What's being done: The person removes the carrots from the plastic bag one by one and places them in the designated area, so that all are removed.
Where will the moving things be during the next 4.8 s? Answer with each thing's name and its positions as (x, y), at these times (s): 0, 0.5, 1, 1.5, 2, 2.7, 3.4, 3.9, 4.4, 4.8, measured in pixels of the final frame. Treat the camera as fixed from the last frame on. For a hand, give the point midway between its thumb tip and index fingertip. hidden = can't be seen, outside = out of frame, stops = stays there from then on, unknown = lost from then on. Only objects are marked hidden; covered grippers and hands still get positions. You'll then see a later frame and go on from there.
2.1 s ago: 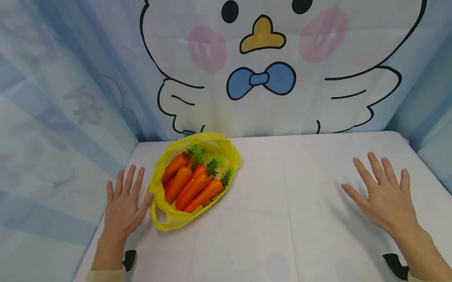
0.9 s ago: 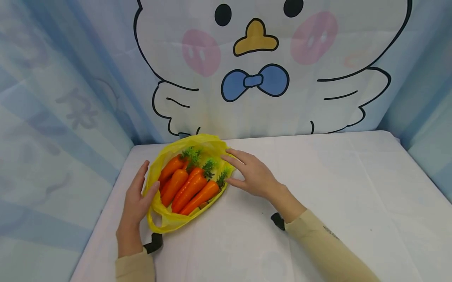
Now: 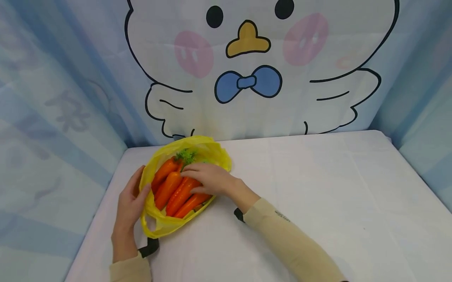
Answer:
orange carrot with green top: (184, 194) (184, 195) (184, 195) (187, 188) (203, 173) (235, 153) (254, 151) stops
right hand: (187, 184) (189, 188) (190, 187) (197, 182) (213, 170) (242, 154) (261, 152) stops

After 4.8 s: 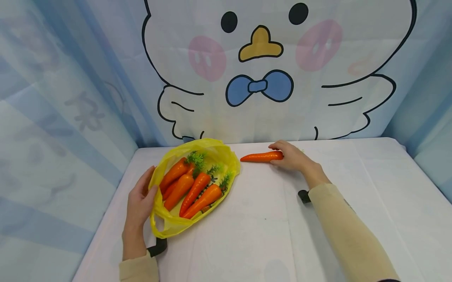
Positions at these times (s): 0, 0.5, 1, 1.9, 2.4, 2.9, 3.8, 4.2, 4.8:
orange carrot with green top: (205, 200) (205, 200) (205, 200) (205, 200) (205, 200) (204, 200) (204, 201) (204, 192) (221, 171)
right hand: (271, 155) (270, 154) (260, 153) (225, 170) (212, 183) (210, 192) (211, 196) (213, 187) (232, 169)

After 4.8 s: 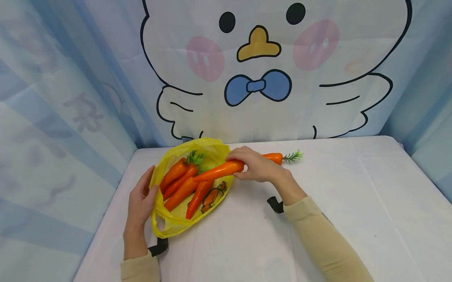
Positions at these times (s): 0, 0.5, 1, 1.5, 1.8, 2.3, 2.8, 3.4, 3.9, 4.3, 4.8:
orange carrot with green top: (221, 171) (250, 161) (259, 165) (262, 167) (263, 167) stops
right hand: (231, 169) (256, 162) (268, 165) (270, 166) (271, 166) (273, 167) (274, 166) (270, 163) (253, 163) (234, 168) (216, 177)

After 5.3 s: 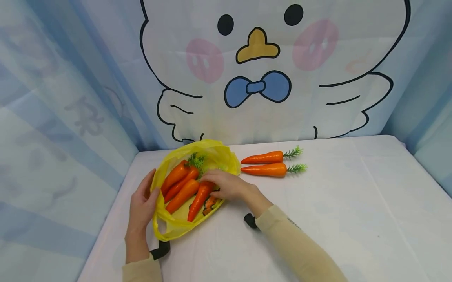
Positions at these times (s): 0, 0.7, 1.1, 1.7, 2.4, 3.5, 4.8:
red-orange carrot with green top: (201, 198) (204, 201) (204, 197) (209, 181) (246, 176) (266, 177) (267, 176)
right hand: (206, 188) (210, 193) (210, 190) (217, 176) (254, 174) (274, 176) (278, 175)

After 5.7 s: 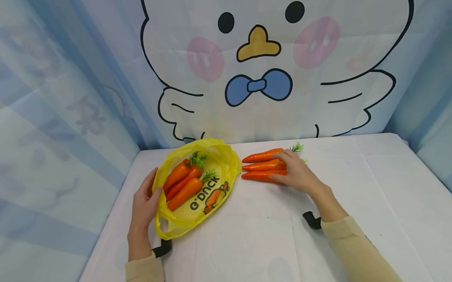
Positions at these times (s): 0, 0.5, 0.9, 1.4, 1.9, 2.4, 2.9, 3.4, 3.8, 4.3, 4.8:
orange carrot with green top: (186, 192) (186, 192) (186, 192) (186, 192) (186, 192) (184, 194) (186, 197) (188, 198) (191, 196) (196, 188) (211, 180)
right hand: (271, 167) (251, 166) (231, 168) (208, 176) (194, 180) (187, 188) (192, 192) (194, 194) (197, 191) (205, 184) (220, 178)

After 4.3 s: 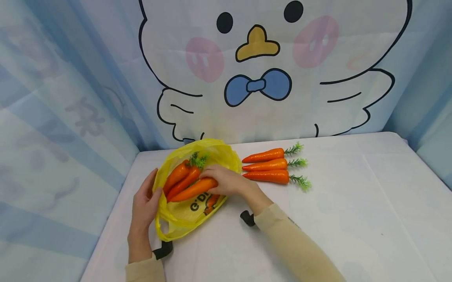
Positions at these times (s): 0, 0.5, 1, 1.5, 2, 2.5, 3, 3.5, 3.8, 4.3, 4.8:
orange carrot with green top: (196, 189) (212, 181) (236, 175) (259, 181) (268, 187) (269, 185) (270, 186) (270, 188) (270, 188) (270, 188) hidden
right hand: (205, 185) (220, 178) (243, 174) (266, 180) (276, 185) (277, 186) (278, 184) (277, 183) (277, 182) (264, 177) (238, 174)

